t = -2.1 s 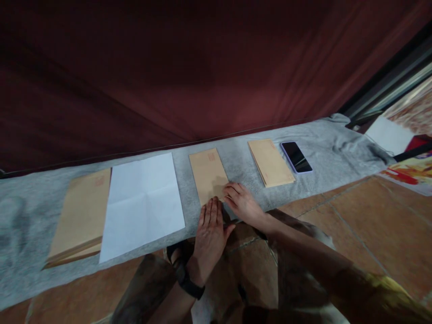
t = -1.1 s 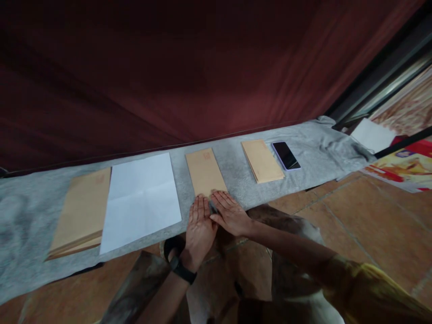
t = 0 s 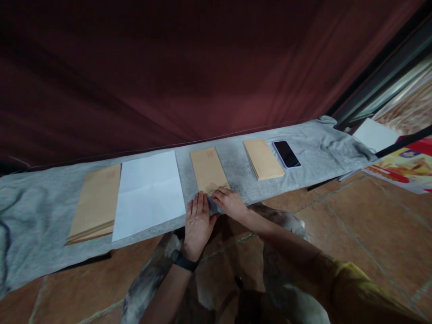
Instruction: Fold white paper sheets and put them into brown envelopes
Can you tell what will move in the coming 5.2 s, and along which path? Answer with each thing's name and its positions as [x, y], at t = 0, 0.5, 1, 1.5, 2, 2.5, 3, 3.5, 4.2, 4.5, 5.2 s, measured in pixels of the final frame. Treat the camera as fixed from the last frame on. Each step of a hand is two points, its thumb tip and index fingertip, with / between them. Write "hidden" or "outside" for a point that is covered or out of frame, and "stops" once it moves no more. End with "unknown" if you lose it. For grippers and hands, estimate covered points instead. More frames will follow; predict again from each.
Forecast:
right hand: [214, 200]/[212, 199] [213, 198]/[212, 198] [217, 197]/[214, 199] [221, 202]/[220, 203] [232, 233]/[232, 234] [231, 215]/[226, 217] [230, 215]/[228, 217] [232, 210]/[231, 211] [234, 222]/[233, 223] [234, 222]/[236, 226] [215, 212]/[210, 195]

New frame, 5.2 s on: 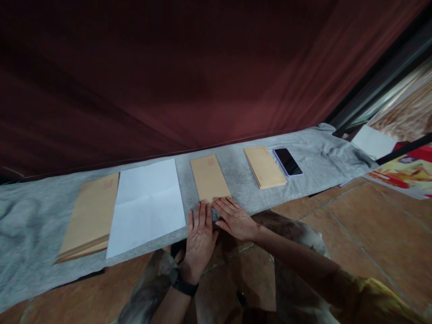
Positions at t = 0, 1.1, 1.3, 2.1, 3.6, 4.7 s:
left hand: [213, 229]/[211, 206] [220, 222]/[217, 204] [220, 223]/[217, 205] [222, 224]/[217, 205] [215, 228]/[214, 207] [220, 217]/[219, 203]
right hand: [217, 224]/[212, 206] [228, 216]/[225, 200] [228, 215]/[225, 200] [227, 214]/[223, 200] [219, 222]/[216, 205] [229, 210]/[223, 204]

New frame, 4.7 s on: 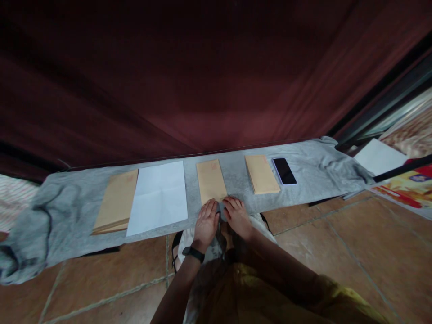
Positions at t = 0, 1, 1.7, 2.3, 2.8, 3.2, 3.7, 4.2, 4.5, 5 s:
right hand: [225, 210]/[221, 204] [225, 210]/[223, 208] [224, 213]/[219, 208] [219, 216]/[217, 202] [223, 215]/[220, 201] [225, 215]/[223, 201] [213, 214]/[211, 201] [214, 211]/[213, 198] [213, 214]/[214, 199] [216, 215]/[217, 199]

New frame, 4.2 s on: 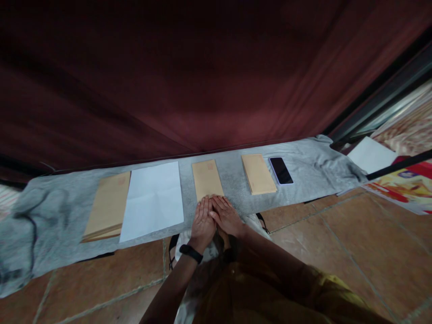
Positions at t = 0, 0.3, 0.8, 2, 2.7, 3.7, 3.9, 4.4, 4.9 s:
left hand: [210, 216]/[211, 199] [211, 217]/[212, 200] [213, 218]/[210, 201] [212, 219]/[203, 203] [213, 219]/[204, 202] [226, 206]/[223, 193] [226, 199]/[222, 188] [226, 195]/[220, 184] [220, 221]/[214, 203]
right hand: [210, 214]/[210, 200] [210, 216]/[211, 201] [213, 217]/[214, 201] [207, 207]/[208, 193] [204, 191]/[207, 180] [217, 216]/[216, 202] stops

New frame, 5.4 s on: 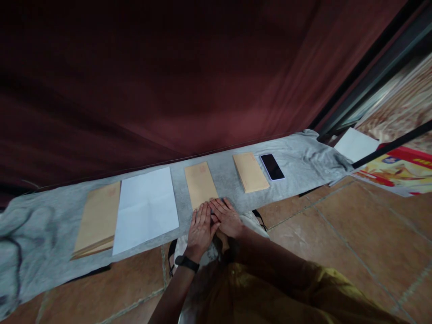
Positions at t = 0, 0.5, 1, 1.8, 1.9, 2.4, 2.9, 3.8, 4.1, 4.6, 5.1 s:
brown envelope: [201, 184] [201, 185] [201, 186] [200, 185] [201, 185] [200, 185] [199, 186] [209, 189] stops
left hand: [218, 223]/[210, 206] [213, 223]/[205, 207] [205, 225]/[203, 208] [201, 228]/[202, 208] [203, 227]/[200, 209] [199, 213]/[195, 203] [201, 206]/[197, 203] [203, 214]/[203, 204] [202, 214]/[198, 206] [210, 211]/[202, 207] [207, 211]/[202, 208]
right hand: [212, 217]/[208, 204] [214, 218]/[210, 205] [217, 217]/[214, 203] [206, 222]/[205, 207] [210, 221]/[209, 206] [214, 219]/[211, 205] [214, 218]/[211, 204] [213, 207]/[216, 212] [213, 209]/[216, 213] [216, 208]/[216, 210] [227, 203]/[227, 204]

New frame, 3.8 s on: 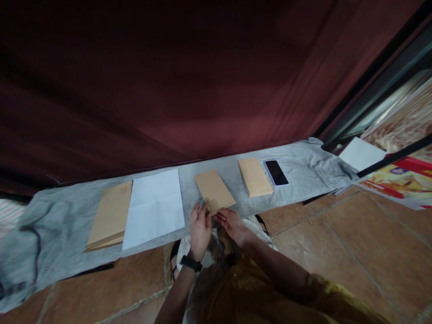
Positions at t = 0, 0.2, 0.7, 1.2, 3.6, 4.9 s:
brown envelope: [215, 191] [214, 191] [213, 191] [213, 191] hidden [254, 176]
left hand: [209, 215]/[208, 205] [208, 215]/[204, 207] [215, 212]/[208, 209] [212, 212]/[207, 210] [220, 220]/[223, 216] [175, 223]/[170, 214]
right hand: [218, 208]/[221, 213] [218, 211]/[220, 215] [221, 210]/[221, 211] [231, 205]/[231, 207] unknown

